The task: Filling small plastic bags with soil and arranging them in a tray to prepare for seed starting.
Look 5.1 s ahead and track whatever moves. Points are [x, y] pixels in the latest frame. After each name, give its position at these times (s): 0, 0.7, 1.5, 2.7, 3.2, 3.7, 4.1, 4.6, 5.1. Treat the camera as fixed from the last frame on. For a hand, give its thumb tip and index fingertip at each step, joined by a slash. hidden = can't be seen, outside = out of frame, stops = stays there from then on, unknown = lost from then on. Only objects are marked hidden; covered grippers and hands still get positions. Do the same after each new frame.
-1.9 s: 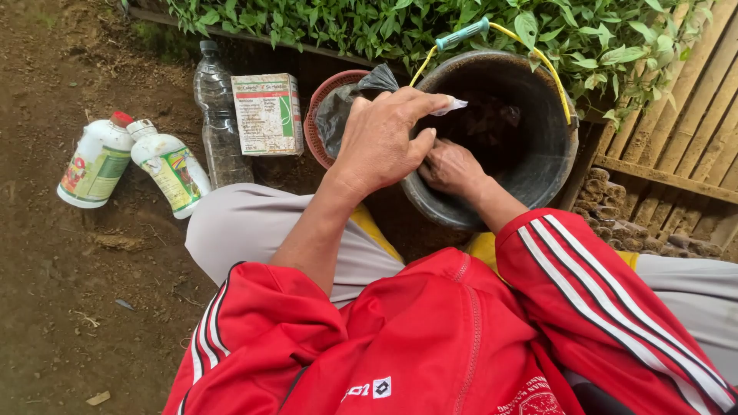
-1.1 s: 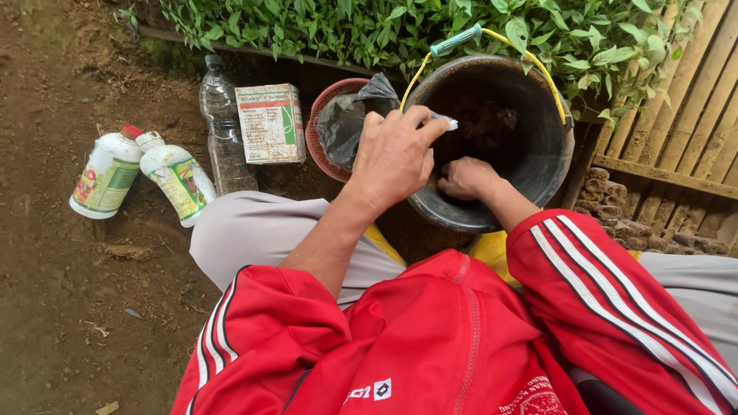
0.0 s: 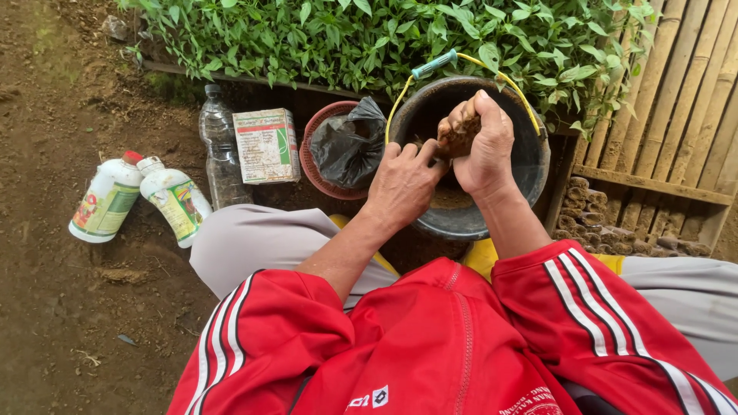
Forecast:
small clear plastic bag: [438, 159] [444, 155] [451, 151] stops
left hand: [429, 170]/[438, 162] [430, 172]/[436, 167] [436, 164]/[457, 135] [460, 170]/[460, 145] [459, 163]/[461, 136] [458, 165]/[463, 137] [458, 166]/[461, 139] [457, 169]/[460, 147] [460, 167]/[464, 142]
right hand: [485, 89]/[472, 121] [469, 103]/[462, 134] [443, 164]/[438, 159] [485, 159]/[446, 146] [458, 170]/[454, 166] [429, 197]/[437, 190] [468, 135]/[456, 143] [507, 99]/[461, 107] [483, 131]/[446, 141]

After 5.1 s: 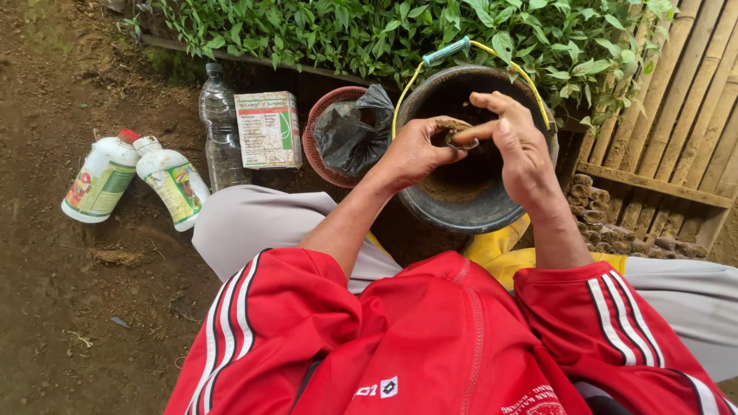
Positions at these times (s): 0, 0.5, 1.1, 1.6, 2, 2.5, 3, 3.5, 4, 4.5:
left hand: [470, 158]/[475, 133] [472, 160]/[476, 130] [470, 159]/[471, 136] [470, 155]/[468, 138] [472, 159]/[470, 137] [463, 148]/[469, 124] [463, 152]/[471, 128] [463, 152]/[471, 126] [456, 154]/[469, 133] [460, 160]/[470, 143]
right hand: [501, 119]/[461, 129] [506, 116]/[461, 113] [499, 126]/[457, 136] [493, 139]/[458, 131] [489, 145]/[449, 137] [494, 116]/[481, 115] [421, 181]/[424, 170] [432, 182]/[429, 180] [525, 93]/[501, 102] [492, 99]/[469, 111]

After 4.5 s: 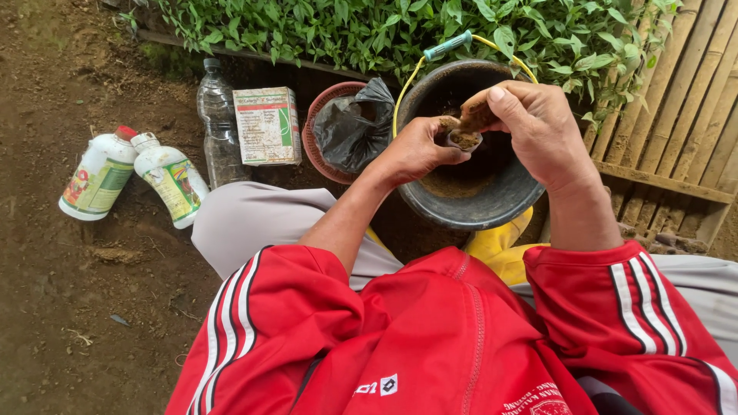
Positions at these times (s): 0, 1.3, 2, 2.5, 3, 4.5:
small clear plastic bag: [462, 139] [456, 137] [453, 138] [456, 141] hidden [630, 222]
left hand: [462, 158]/[471, 140] [468, 158]/[471, 133] [465, 158]/[468, 122] [450, 162]/[469, 108] [441, 147]/[447, 100] [433, 141]/[432, 102]
right hand: [493, 95]/[470, 108] [494, 148]/[462, 124] [475, 161]/[474, 101] [467, 159]/[482, 138] outside [637, 224]/[638, 219]

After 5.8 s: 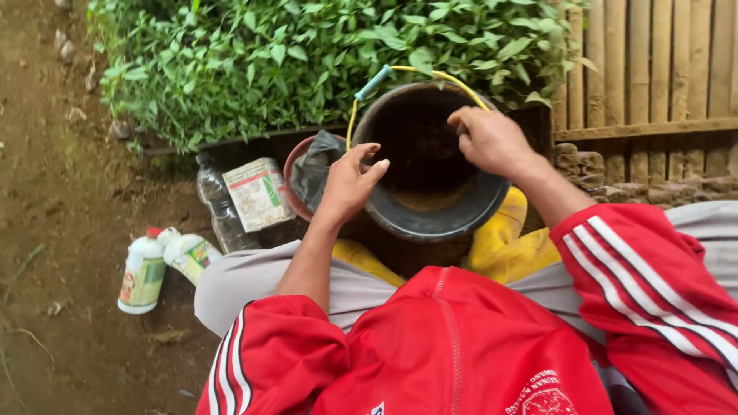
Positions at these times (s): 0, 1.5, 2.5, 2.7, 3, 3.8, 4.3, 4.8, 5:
small clear plastic bag: hidden hidden [414, 152] [399, 145] [397, 134] [388, 133] stops
left hand: [386, 166]/[378, 149] [386, 164]/[381, 144] [388, 163]/[383, 143] [388, 165]/[384, 142] [390, 156]/[379, 132] [386, 145]/[385, 140] [380, 149]/[382, 135] [384, 153]/[384, 129] [382, 151]/[385, 126]
right hand: [463, 141]/[456, 129] [408, 180]/[408, 176] [420, 154]/[417, 150] [409, 143]/[408, 140] [401, 129]/[403, 127] [395, 126]/[392, 128] [393, 134]/[391, 133] stops

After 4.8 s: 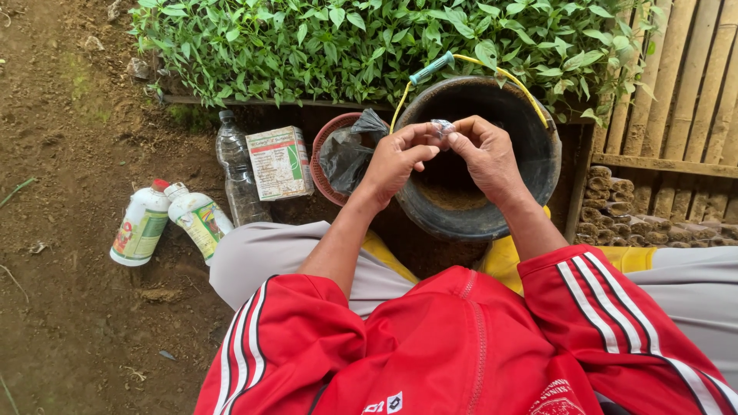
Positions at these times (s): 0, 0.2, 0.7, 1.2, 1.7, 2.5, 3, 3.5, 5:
small clear plastic bag: [443, 131] [445, 134] [428, 133] [419, 126] [423, 126] [424, 132] [427, 139] [426, 145] [430, 145]
left hand: [436, 152]/[440, 128] [436, 150]/[442, 125] [421, 156]/[432, 132] [414, 152]/[423, 122] [415, 151]/[427, 122] [415, 157]/[429, 129] [416, 161]/[431, 134] [418, 167]/[435, 144] [424, 166]/[436, 146]
right hand: [450, 138]/[446, 134] [449, 137]/[446, 132] [446, 152]/[447, 136] [436, 169]/[444, 170] [463, 169]/[447, 174] [429, 180]/[449, 186] [421, 190]/[437, 189] [451, 146]/[448, 154] [457, 142]/[441, 102]

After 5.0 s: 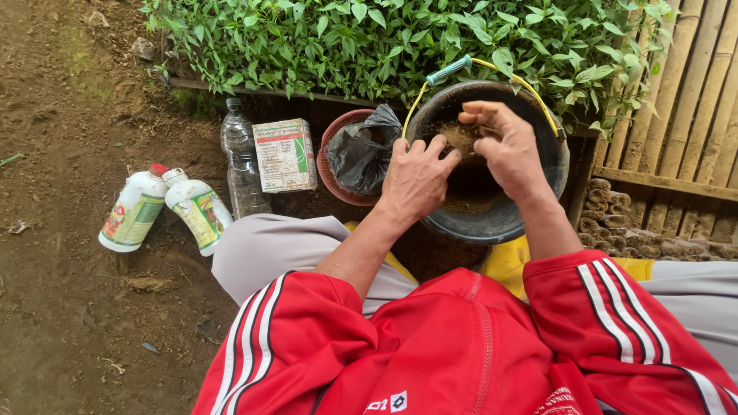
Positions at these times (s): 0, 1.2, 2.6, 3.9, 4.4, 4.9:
left hand: [439, 170]/[453, 151] [460, 173]/[462, 149] [469, 163]/[467, 132] [469, 162]/[469, 134] [463, 168]/[473, 142] [466, 171]/[473, 152]
right hand: [478, 148]/[466, 108] [452, 165]/[446, 144] [498, 128]/[482, 111] [463, 150]/[460, 156] [536, 64]/[526, 100] [499, 78]/[486, 115]

